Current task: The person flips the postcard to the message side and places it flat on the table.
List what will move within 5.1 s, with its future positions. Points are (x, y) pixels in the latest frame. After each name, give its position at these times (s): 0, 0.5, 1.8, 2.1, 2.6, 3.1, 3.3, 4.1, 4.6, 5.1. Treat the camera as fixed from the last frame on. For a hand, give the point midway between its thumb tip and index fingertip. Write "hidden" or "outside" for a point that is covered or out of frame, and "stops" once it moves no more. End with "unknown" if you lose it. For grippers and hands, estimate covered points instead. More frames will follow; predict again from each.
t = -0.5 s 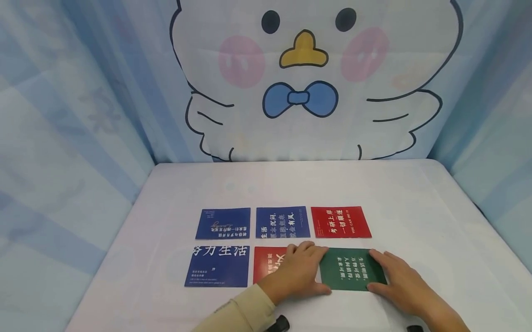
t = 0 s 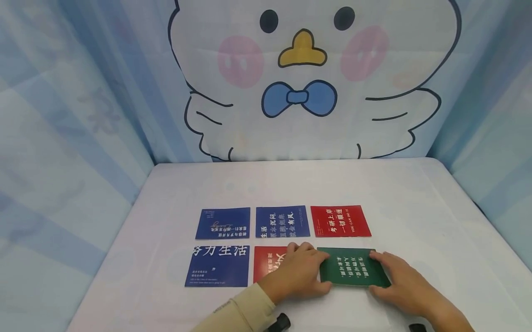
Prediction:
green postcard with white back: (353, 267) (355, 261) (357, 251) (356, 254) (357, 257) (356, 261) (356, 261) (353, 265) stops
left hand: (331, 268) (327, 260) (326, 244) (326, 247) (327, 251) (326, 254) (326, 255) stops
right hand: (367, 270) (376, 265) (390, 252) (388, 252) (386, 255) (385, 259) (383, 261) (380, 261) stops

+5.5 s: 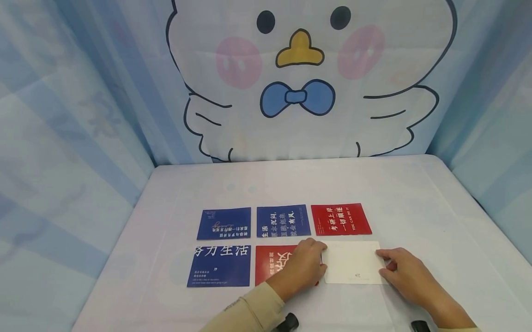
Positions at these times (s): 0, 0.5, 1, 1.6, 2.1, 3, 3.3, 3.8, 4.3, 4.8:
left hand: (326, 256) (326, 256) (326, 256) (326, 254) (301, 259) (269, 267) stops
right hand: (379, 260) (379, 260) (379, 259) (381, 253) (349, 256) (312, 264) (309, 270) (309, 271) (310, 273) (311, 275)

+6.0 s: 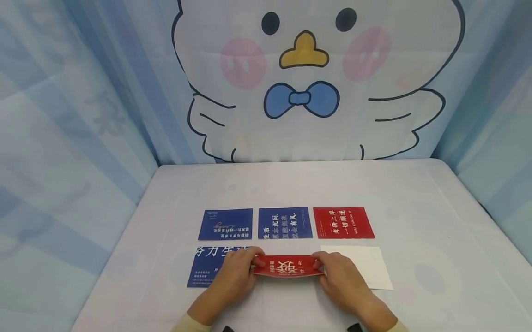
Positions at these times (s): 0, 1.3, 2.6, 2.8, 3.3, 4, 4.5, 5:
red GET RICH postcard with white back: (288, 266) (289, 251) (288, 264) (288, 266) stops
left hand: (261, 263) (260, 249) (264, 260) (264, 262) (265, 263) stops
right hand: (316, 266) (321, 250) (314, 259) (314, 261) (315, 264) stops

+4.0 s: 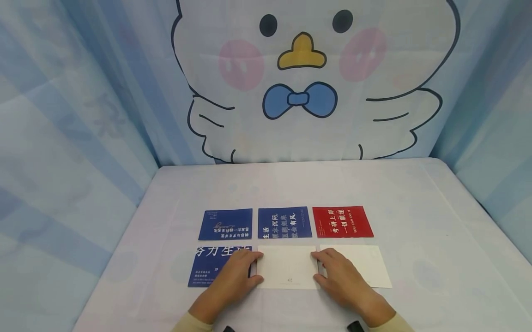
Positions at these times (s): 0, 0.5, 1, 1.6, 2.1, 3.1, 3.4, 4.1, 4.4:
left hand: (265, 266) (265, 265) (266, 266) (265, 267) (254, 269) (207, 271) stops
right hand: (313, 266) (314, 265) (314, 266) (312, 267) (308, 268) (245, 272) stops

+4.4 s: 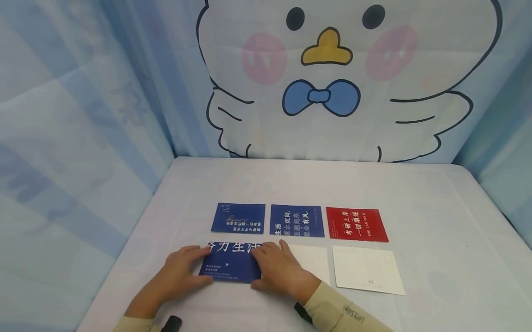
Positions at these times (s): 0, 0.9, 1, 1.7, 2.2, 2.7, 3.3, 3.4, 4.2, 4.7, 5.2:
blue postcard with large characters and white back: (233, 262) (230, 258) (230, 258) (224, 247) (227, 245) (232, 250) (233, 257) (233, 258) (233, 262) stops
left hand: (215, 263) (205, 259) (205, 259) (199, 241) (204, 241) (210, 247) (211, 254) (211, 254) (212, 259) (213, 260) unknown
right hand: (253, 268) (259, 256) (259, 256) (258, 234) (257, 241) (261, 243) (263, 251) (263, 251) (261, 255) stops

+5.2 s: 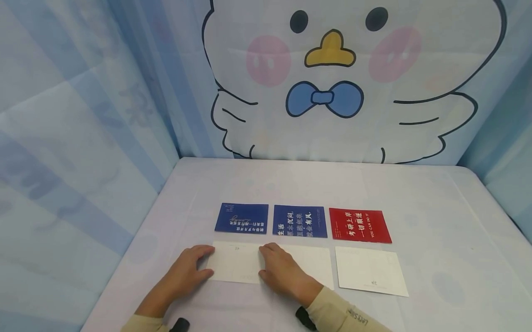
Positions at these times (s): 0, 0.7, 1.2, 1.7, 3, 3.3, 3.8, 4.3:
blue postcard with gold script and white back: (243, 219) (243, 219) (243, 219) (242, 219) (242, 218) (237, 215) (235, 211) (238, 214)
right hand: (263, 257) (261, 236) (263, 220) (263, 222) (268, 216) (268, 209) (265, 209) (263, 212)

